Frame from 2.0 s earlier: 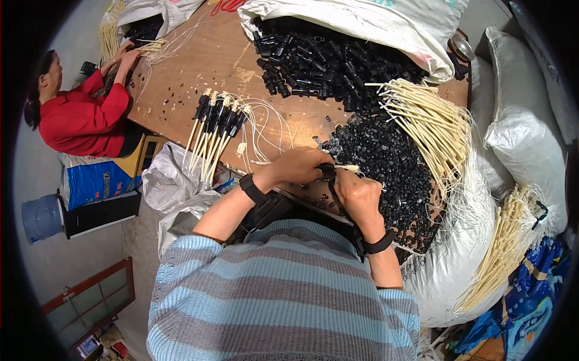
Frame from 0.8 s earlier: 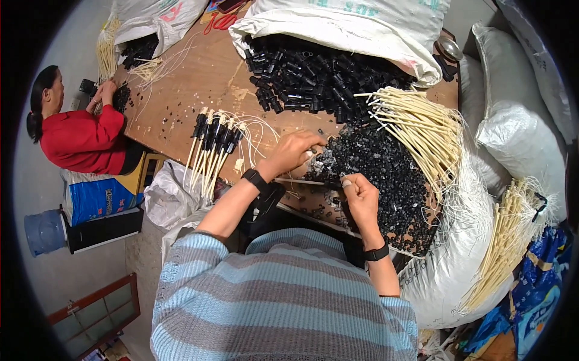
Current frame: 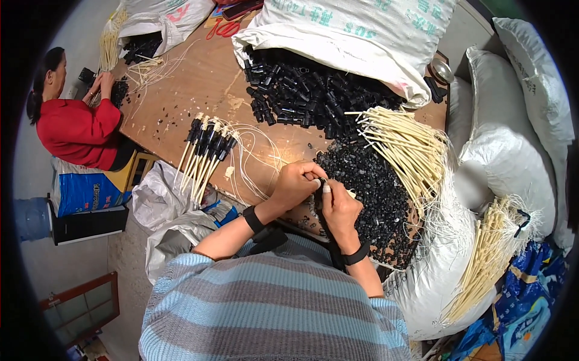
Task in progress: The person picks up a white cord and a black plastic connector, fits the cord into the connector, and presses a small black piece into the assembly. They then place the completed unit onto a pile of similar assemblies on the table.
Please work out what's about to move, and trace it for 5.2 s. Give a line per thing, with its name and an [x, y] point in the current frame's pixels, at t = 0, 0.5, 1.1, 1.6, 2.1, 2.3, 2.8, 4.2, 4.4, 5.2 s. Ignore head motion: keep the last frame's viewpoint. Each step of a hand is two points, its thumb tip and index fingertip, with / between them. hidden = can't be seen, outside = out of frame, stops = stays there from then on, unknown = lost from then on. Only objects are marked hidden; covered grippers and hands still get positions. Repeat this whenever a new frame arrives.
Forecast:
cream corded rod with black connector: [320, 184] [313, 183] [305, 189] [228, 146] stops
black plastic connector: hidden hidden hidden hidden [294, 135] [289, 144] [293, 159] [306, 177] [302, 176] [307, 188]
cream rod with white cord: hidden hidden hidden hidden hidden [386, 159] [322, 177] [311, 174] [304, 174] [305, 187]
left hand: [315, 182]/[322, 176] [309, 190]/[320, 180] [302, 191]/[308, 183] [217, 145]/[212, 130] [285, 137]/[291, 125] [286, 150]/[289, 141] [291, 165]/[300, 154] [300, 182]/[310, 170] [292, 180]/[305, 170] [303, 186]/[312, 181]
right hand: [327, 186]/[328, 182] [332, 194]/[326, 181] [315, 192]/[318, 187] [311, 190]/[312, 177] [401, 185]/[404, 182] [403, 180]/[405, 177] [345, 198]/[341, 187] [319, 194]/[319, 187] [324, 191]/[323, 185] [316, 197]/[316, 187]

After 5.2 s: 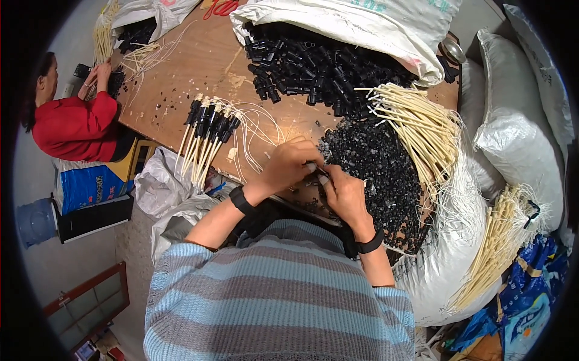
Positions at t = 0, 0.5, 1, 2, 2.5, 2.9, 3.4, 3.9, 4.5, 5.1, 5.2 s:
black plastic connector: [316, 169] [329, 175] [329, 162] [313, 158] [323, 168] [333, 176] [232, 123] hidden hidden hidden hidden
cream rod with white cord: [314, 168] [320, 173] [322, 162] [317, 159] [327, 170] [280, 154] [224, 138] hidden hidden hidden hidden
black plastic connector: hidden hidden hidden hidden hidden hidden hidden [313, 114] [309, 123] [324, 161] [327, 169]
cream rod with white cord: hidden hidden hidden hidden hidden hidden hidden hidden [341, 149] [337, 165] [332, 168]
left hand: [312, 167]/[322, 161] [309, 128]/[323, 118] [335, 159]/[339, 153] [317, 156]/[321, 153] [319, 171]/[336, 159] [321, 180]/[342, 169] [234, 130]/[230, 111] [304, 116]/[320, 108] [307, 127]/[317, 117] [312, 159]/[334, 155] [319, 169]/[343, 165]
right hand: [326, 178]/[326, 168] [340, 174]/[338, 172] [340, 164]/[337, 167] [328, 175]/[330, 167] [341, 178]/[339, 167] [330, 178]/[336, 171] [313, 184]/[315, 175] [405, 155]/[406, 155] [354, 175]/[352, 165] [346, 176]/[353, 171] [340, 175]/[347, 170]

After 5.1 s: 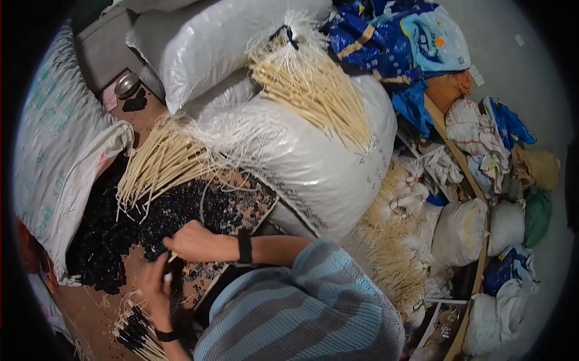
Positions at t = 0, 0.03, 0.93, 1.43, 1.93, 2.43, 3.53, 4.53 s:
black plastic connector: [165, 269] [170, 271] [163, 270] [172, 267] [174, 272] [182, 271] [190, 269] [174, 263]
cream rod with white cord: [170, 258] [171, 265] [160, 273] [164, 280] [170, 275] [181, 279] [186, 279] [171, 273]
left hand: [163, 278]/[160, 260] [170, 276]/[168, 257] [173, 273]/[166, 264] [173, 278]/[164, 263] [177, 276]/[168, 263] [169, 277]/[163, 271] [159, 279]/[154, 270] [174, 268]/[163, 257]
right hand: [182, 252]/[179, 245] [180, 257]/[178, 250] [180, 272]/[170, 264] [176, 258]/[172, 256] [183, 264]/[178, 261] [183, 265]/[181, 265] [187, 260]/[188, 262] [173, 254]/[171, 256]

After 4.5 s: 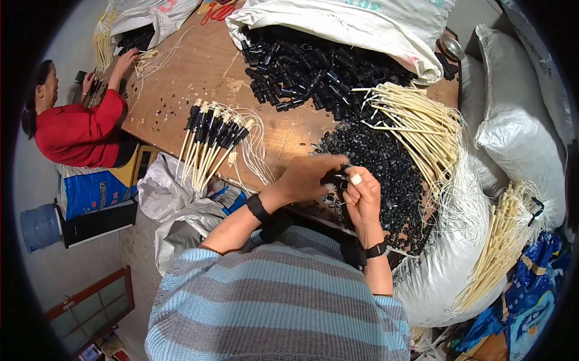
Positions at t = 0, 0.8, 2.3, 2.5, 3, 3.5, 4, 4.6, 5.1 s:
black plastic connector: [337, 176] [277, 148] [241, 136] stops
cream rod with white cord: [326, 175] [272, 149] [227, 153] stops
black plastic connector: hidden hidden [322, 168] [320, 164] [318, 160] [318, 167] [319, 162] [325, 171] [317, 183]
cream rod with white cord: hidden hidden [338, 177] [350, 172] [316, 160] [295, 164] [309, 163] [308, 170] [310, 182]
left hand: [330, 176]/[341, 163] [275, 149]/[280, 140] [313, 167]/[324, 162] [311, 156]/[324, 154] [317, 170]/[323, 158] [305, 169]/[321, 156] [312, 170]/[324, 155] [312, 174]/[327, 161] [314, 181]/[320, 179]
right hand: [349, 174]/[344, 170] [341, 164]/[345, 149] [345, 183]/[343, 171] [366, 181]/[373, 162] [325, 184]/[327, 175] [337, 174]/[336, 169] [333, 178]/[332, 173] [335, 178]/[335, 173] [323, 185]/[323, 183]

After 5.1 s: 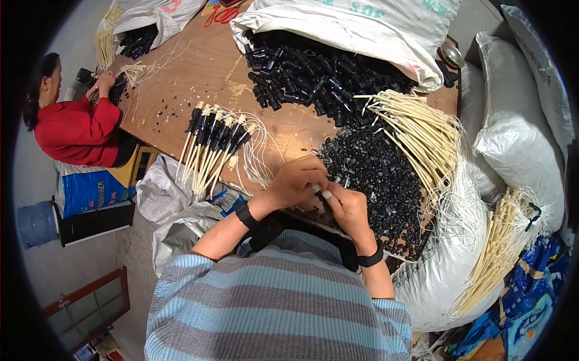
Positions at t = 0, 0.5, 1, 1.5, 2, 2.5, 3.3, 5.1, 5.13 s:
black plastic connector: [318, 189] [321, 196] [325, 192] [331, 185] [326, 183] [328, 179] [332, 185] hidden hidden
left hand: [316, 186]/[322, 184] [297, 174]/[307, 166] [281, 157]/[289, 146] [330, 183]/[339, 175] [324, 179]/[334, 175] [320, 177]/[333, 169] [326, 185]/[340, 172] [297, 127]/[298, 115] [296, 127]/[297, 117]
right hand: [325, 191]/[325, 189] [333, 192]/[331, 191] [335, 188]/[333, 187] [336, 177]/[332, 181] [329, 178]/[327, 183] [331, 177]/[327, 177] [355, 182]/[350, 176] [400, 170]/[402, 164] [396, 172]/[397, 164]

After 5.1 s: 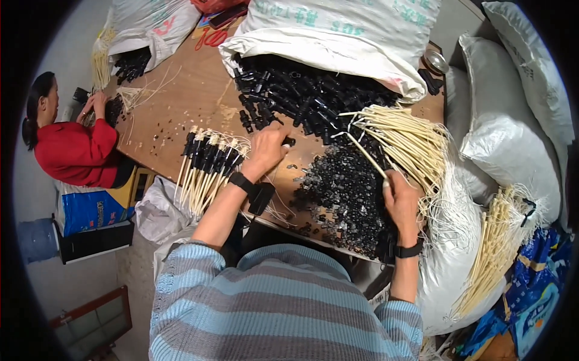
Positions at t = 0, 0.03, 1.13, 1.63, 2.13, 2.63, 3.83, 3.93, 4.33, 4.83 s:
black plastic connector: [288, 142] [286, 141] [284, 183] [294, 196] [291, 173] [298, 187] [316, 198] [316, 202] [316, 204] [321, 205]
cream rod with white cord: [367, 156] [362, 159] [332, 173] [329, 176] [325, 190] [302, 185] [303, 198] [306, 202] stops
left hand: [285, 146]/[285, 135] [284, 147]/[284, 136] [279, 158]/[289, 150] [278, 195]/[296, 186] [289, 182]/[302, 169] [303, 197]/[307, 186] [302, 202]/[317, 188] [303, 206]/[319, 191] [309, 202]/[315, 197] [286, 164]/[292, 154]
right hand: [387, 181]/[389, 175] [383, 183]/[384, 176] [351, 196]/[349, 187] [348, 201]/[348, 192] [347, 212]/[345, 202] [356, 198]/[355, 193] [325, 203]/[324, 198] [323, 204]/[321, 198] [323, 205]/[322, 198] [332, 201]/[330, 201]

